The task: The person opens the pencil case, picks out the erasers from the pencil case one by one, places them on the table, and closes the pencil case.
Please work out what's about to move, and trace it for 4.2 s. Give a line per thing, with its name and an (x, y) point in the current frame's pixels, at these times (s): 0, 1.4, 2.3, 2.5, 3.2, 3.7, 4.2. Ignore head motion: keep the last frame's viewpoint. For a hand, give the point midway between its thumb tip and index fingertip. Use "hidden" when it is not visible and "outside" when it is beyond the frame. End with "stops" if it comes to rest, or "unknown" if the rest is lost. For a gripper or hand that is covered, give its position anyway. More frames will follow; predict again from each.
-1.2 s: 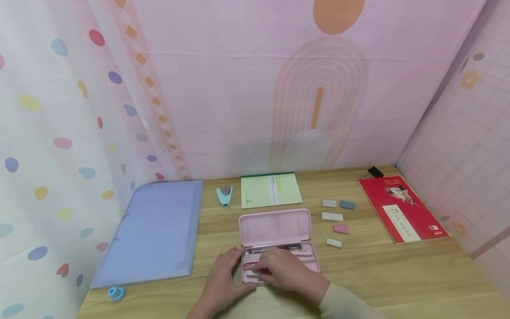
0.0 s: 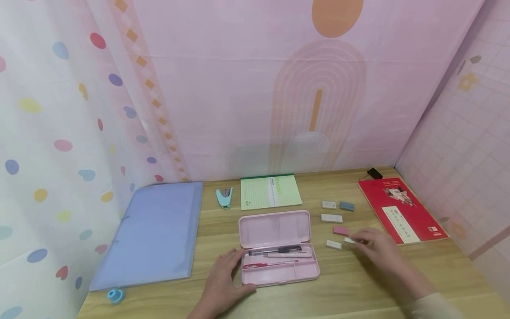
pink pencil case: (278, 248) (278, 248) (278, 248) (278, 250) (279, 257) (280, 264) (278, 264)
small white eraser: (351, 240) (358, 243) stops
right hand: (337, 241) (341, 243) (299, 220) (294, 218) (294, 231) (289, 260) (276, 257)

